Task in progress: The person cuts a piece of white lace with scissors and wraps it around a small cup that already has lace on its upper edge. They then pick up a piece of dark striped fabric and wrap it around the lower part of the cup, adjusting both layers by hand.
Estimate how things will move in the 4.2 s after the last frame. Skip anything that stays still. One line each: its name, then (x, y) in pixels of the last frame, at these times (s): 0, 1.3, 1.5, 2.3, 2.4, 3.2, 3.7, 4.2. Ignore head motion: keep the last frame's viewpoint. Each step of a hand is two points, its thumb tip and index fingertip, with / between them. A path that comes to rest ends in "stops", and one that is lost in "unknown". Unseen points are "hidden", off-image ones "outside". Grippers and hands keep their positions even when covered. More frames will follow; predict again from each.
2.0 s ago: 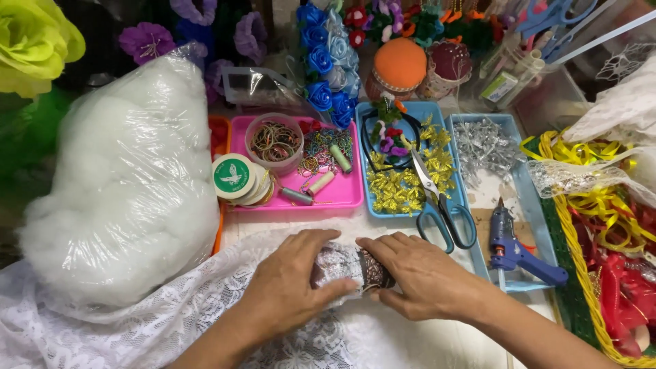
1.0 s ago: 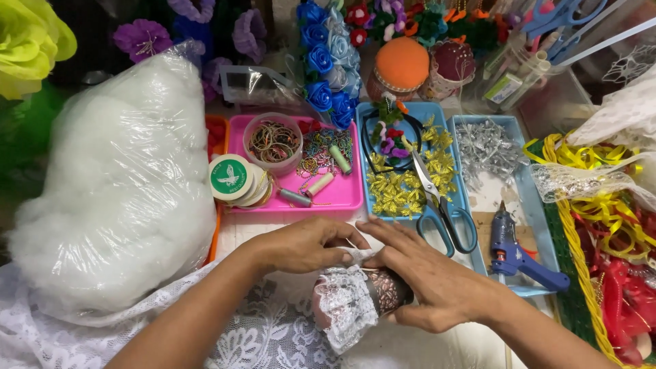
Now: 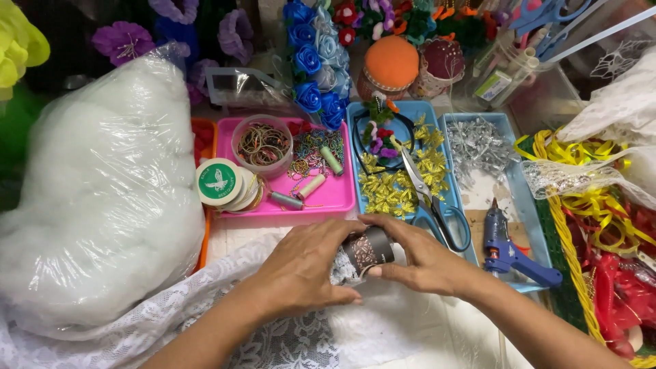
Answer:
lace-trimmed paper cup with pink cushion top: (359, 256) (361, 247) (364, 249) (364, 273) (364, 280) (365, 294) (361, 301) (349, 312)
large white lace fabric: (195, 313) (198, 307) (200, 308) (199, 322) (198, 323) (204, 337) (199, 345) (196, 343)
left hand: (360, 306)/(363, 227) (356, 273)/(363, 220) (356, 277)/(368, 218) (361, 294)/(366, 249) (360, 297)/(363, 260) (357, 305)/(365, 284) (359, 321)/(368, 299) outside
right hand: (371, 271)/(360, 215) (381, 263)/(361, 208) (372, 270)/(367, 220) (376, 278)/(376, 243) (378, 295)/(377, 253) (382, 343)/(375, 311) (372, 320)/(357, 265) (377, 336)/(361, 288)

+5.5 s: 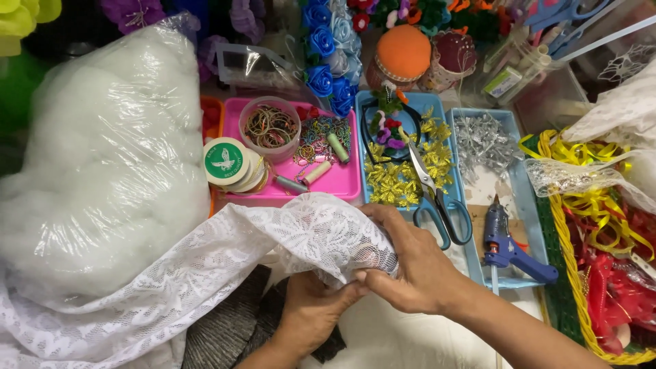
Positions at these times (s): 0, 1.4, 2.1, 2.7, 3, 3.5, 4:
lace-trimmed paper cup with pink cushion top: (348, 246) (316, 238) (329, 227) (320, 236) (333, 247) (360, 256) (334, 280)
large white lace fabric: (184, 282) (178, 269) (179, 260) (174, 269) (178, 279) (169, 296) (128, 305)
left hand: (372, 283)/(362, 258) (324, 257)/(332, 236) (324, 259)/(337, 264) (321, 243)/(302, 223) (303, 242)/(294, 208) (310, 259)/(296, 224) (303, 257)/(300, 230)
right hand: (365, 274)/(360, 212) (362, 265)/(337, 232) (372, 230)/(353, 212) (366, 237)/(338, 223) (355, 236)/(339, 225) (364, 198)/(358, 207) (368, 199)/(360, 174)

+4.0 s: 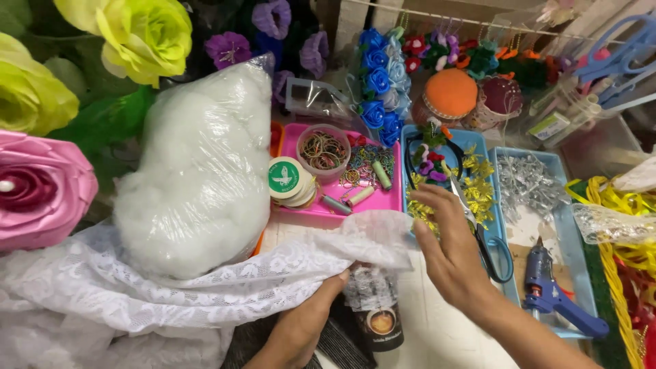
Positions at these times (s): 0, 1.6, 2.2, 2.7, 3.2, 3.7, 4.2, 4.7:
lace-trimmed paper cup with pink cushion top: (374, 299) (409, 266) (396, 275) (390, 264) (390, 264) (386, 258) (391, 252) (391, 259)
large white lace fabric: (205, 292) (157, 304) stops
small dark striped fabric piece: (346, 340) (346, 340) outside (394, 360) (400, 311) (396, 305) stops
left hand: (348, 273)/(344, 248) outside/(229, 361) (368, 346)/(358, 328) (407, 355)/(404, 344) (382, 312)/(379, 308) (381, 297)/(369, 293) (384, 295)/(342, 247) (377, 289)/(350, 251)
right hand: (416, 225)/(407, 201) (420, 303)/(424, 240) (401, 315)/(427, 252) (428, 361)/(413, 354) (432, 280)/(429, 290) (420, 275)/(419, 284) (419, 280)/(416, 280) (420, 280)/(420, 271)

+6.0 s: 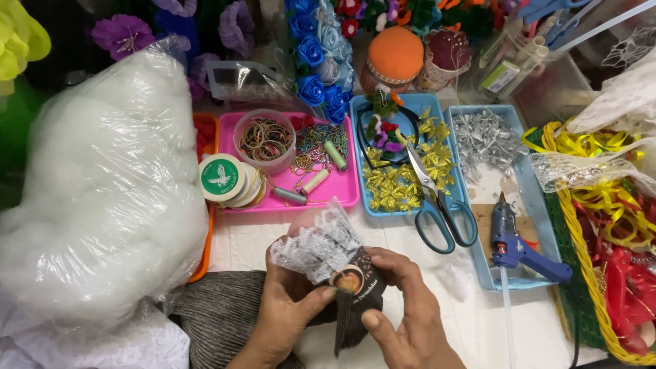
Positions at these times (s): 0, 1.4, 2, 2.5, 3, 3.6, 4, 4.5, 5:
lace-trimmed paper cup with pink cushion top: (333, 264) (364, 220) (371, 224) (393, 212) (395, 209) (369, 221) (340, 241) (328, 242) (321, 238)
small dark striped fabric piece: (343, 316) (342, 285) (342, 285) (380, 309) (364, 301) (345, 319) (341, 314) (335, 321) (336, 316)
right hand: (371, 309)/(375, 260) (379, 253)/(401, 208) (385, 255)/(406, 212) (420, 251)/(431, 202) (411, 244)/(435, 199) (401, 255)/(402, 207) (383, 271)/(377, 215) (362, 279)/(364, 228) (347, 274)/(353, 222)

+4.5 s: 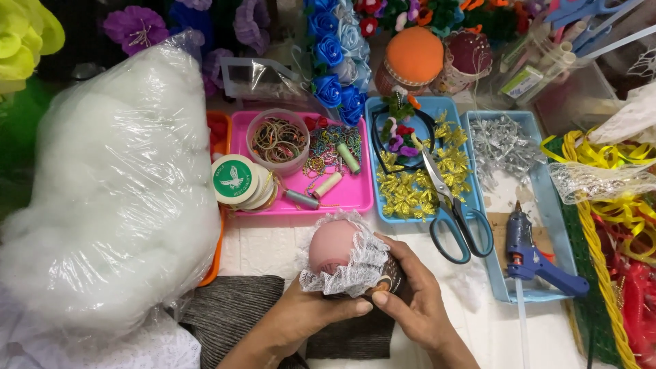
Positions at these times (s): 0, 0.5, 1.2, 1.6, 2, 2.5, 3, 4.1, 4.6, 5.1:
lace-trimmed paper cup with pink cushion top: (351, 260) (343, 253) (316, 240) (329, 253) (351, 284) (357, 302) (349, 274) (338, 260) (363, 251) (367, 247)
small dark striped fabric piece: (351, 336) (349, 329) (361, 279) (381, 287) (421, 299) (403, 318) (391, 299) (378, 287) (379, 300) (372, 302)
left hand: (371, 306)/(374, 274) (360, 284)/(357, 261) (339, 258)/(328, 245) (358, 281)/(349, 257) (377, 330)/(372, 264) (369, 359)/(378, 290) (369, 315)/(365, 257) (358, 286)/(352, 258) (360, 293)/(340, 258) (352, 284)/(323, 230)
right hand: (377, 293)/(379, 238) (362, 286)/(369, 233) (342, 340)/(336, 322) (410, 323)/(402, 319) (458, 261)/(453, 259) (414, 274)/(419, 263) (378, 318)/(386, 259) (386, 311)/(382, 247) (394, 281)/(376, 245) (392, 278)/(384, 230)

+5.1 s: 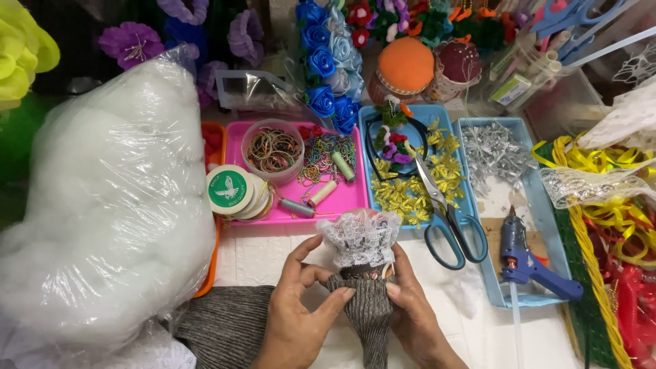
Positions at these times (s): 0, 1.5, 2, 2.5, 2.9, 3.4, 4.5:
lace-trimmed paper cup with pink cushion top: (363, 254) (371, 259) (368, 263) (366, 265) (363, 266) (362, 278) (347, 262)
small dark striped fabric piece: (369, 310) (379, 316) (375, 320) (377, 326) (380, 328) (377, 336) (361, 321)
left hand: (349, 291)/(319, 238) (373, 324)/(355, 268) (355, 305)/(338, 253) (353, 305)/(378, 302) (367, 300)/(364, 298) (369, 314)/(365, 283) (330, 275)/(289, 234)
right hand: (388, 285)/(379, 237) (388, 281)/(371, 250) (385, 281)/(365, 246) (386, 283)/(362, 256) (377, 292)/(361, 245) (389, 306)/(358, 264) (379, 287)/(404, 234)

